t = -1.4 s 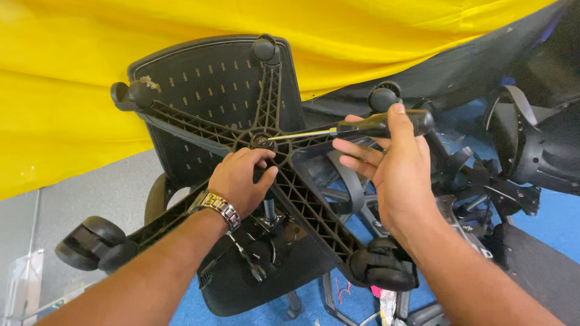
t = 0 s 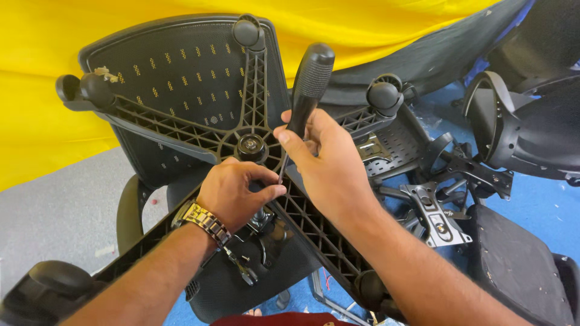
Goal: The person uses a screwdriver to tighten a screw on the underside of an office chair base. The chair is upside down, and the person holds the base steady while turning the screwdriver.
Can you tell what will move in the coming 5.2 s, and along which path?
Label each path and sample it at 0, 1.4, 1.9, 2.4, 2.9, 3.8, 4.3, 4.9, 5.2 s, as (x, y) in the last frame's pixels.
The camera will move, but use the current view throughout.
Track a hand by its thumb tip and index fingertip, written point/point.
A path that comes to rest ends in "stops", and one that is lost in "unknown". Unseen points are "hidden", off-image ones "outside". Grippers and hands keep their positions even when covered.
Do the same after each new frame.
black-handled screwdriver: (300, 116) (288, 127) (294, 128) (287, 121) (284, 115) (285, 113) (293, 114) (293, 123) (285, 123)
left hand: (280, 193)/(271, 181) (290, 189)/(285, 181) (291, 188)/(287, 176) (287, 186)/(280, 170) (288, 187)/(284, 179) (285, 193)/(277, 183) (282, 194)/(274, 185) (282, 200)/(271, 188) (283, 196)/(279, 186)
right hand: (280, 137)/(284, 122) (277, 160)/(283, 157) (285, 164)/(284, 162) (282, 164)/(280, 167) (276, 163)/(278, 161) (278, 164)/(283, 159) (279, 161)/(278, 159) (277, 167)/(273, 168) (266, 169)/(271, 170)

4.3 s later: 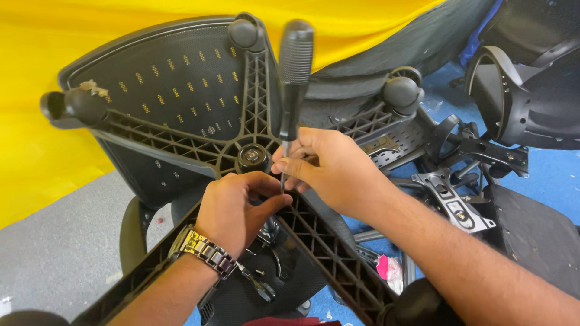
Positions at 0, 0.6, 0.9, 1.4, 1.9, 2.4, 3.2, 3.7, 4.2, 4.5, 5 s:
black-handled screwdriver: (291, 112) (292, 122) (283, 124) (289, 104) (277, 109) (293, 113) (287, 108) (309, 106) (305, 114) (295, 117) (286, 130)
left hand: (289, 199)/(279, 190) (289, 206)/(276, 194) (289, 201)/(284, 191) (293, 191)/(277, 186) (292, 194)/(279, 188) (282, 199)/(276, 190) (286, 195)/(279, 186) (295, 186)/(287, 174) (296, 186)/(289, 179) (300, 188)/(293, 176) (300, 187)/(301, 180)
right hand: (281, 166)/(280, 163) (280, 171)/(275, 173) (269, 176)/(273, 175) (282, 159)/(272, 160) (280, 163)/(279, 171) (281, 169)/(282, 174) (280, 164)/(284, 166) (296, 164)/(297, 165) (289, 173)/(284, 172) (291, 174)/(292, 169) (287, 179)/(287, 175)

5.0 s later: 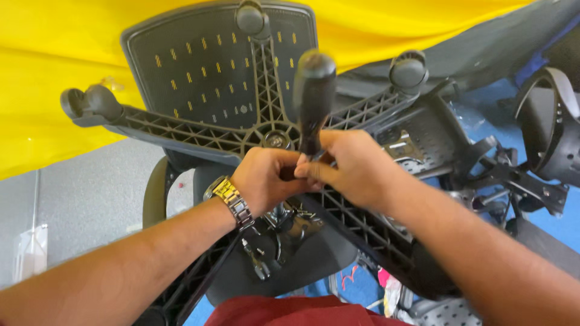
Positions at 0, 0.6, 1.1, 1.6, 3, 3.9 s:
black-handled screwdriver: (312, 127) (320, 124) (306, 111) (319, 119) (308, 120) (319, 113)
right hand: (304, 173)/(305, 169) (307, 170)/(303, 165) (312, 164)/(303, 161) (308, 164)/(302, 162) (304, 168)/(303, 165) (309, 161)/(304, 160)

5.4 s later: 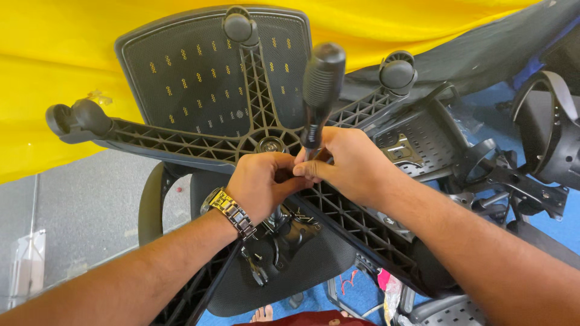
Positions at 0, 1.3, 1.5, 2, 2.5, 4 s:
black-handled screwdriver: (314, 122) (313, 117) (308, 111) (303, 115) (310, 114) (303, 113)
right hand: (299, 172)/(303, 167) (300, 170)/(307, 162) (303, 165)/(299, 159) (298, 170)/(293, 155) (300, 170)/(301, 160) (298, 167)/(299, 161)

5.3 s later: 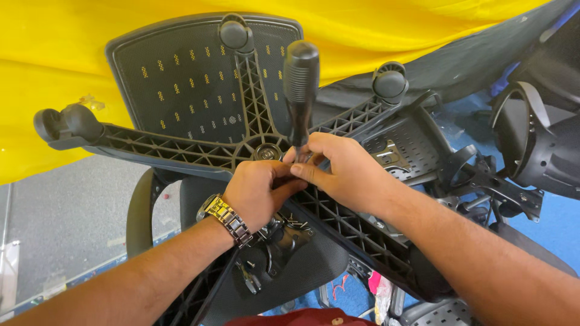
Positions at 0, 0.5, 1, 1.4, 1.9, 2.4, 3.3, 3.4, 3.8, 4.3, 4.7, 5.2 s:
right hand: (295, 171)/(295, 162) (295, 172)/(293, 163) (293, 172)/(293, 165) (295, 175)/(306, 169) (293, 176)/(299, 165) (295, 170)/(293, 161) (294, 173)/(301, 164) (294, 170)/(295, 163) (293, 171)/(295, 165) stops

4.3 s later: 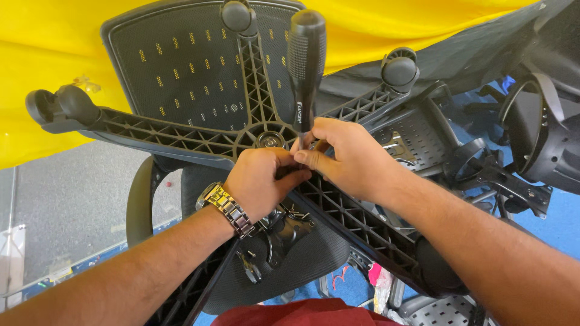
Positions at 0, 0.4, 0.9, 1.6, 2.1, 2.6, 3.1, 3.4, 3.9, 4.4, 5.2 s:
black-handled screwdriver: (304, 101) (308, 103) (308, 102) (308, 107) (308, 105) (309, 104) (308, 107) (311, 110) (308, 104) (308, 107) (303, 114)
black five-star chair base with casters: (270, 142) (270, 142) (270, 141) (269, 143) (270, 142) (270, 142) (268, 143) (269, 142) (269, 143) (267, 142) (267, 154)
left hand: (307, 175)/(303, 167) (307, 174)/(305, 166) (306, 174)/(304, 167) (308, 175)/(301, 170) (308, 177)/(302, 170) (307, 176)/(303, 168) (307, 177)/(303, 168) (308, 175)/(305, 168) (305, 178)/(300, 167) (303, 177)/(303, 162) (305, 153)/(300, 138)

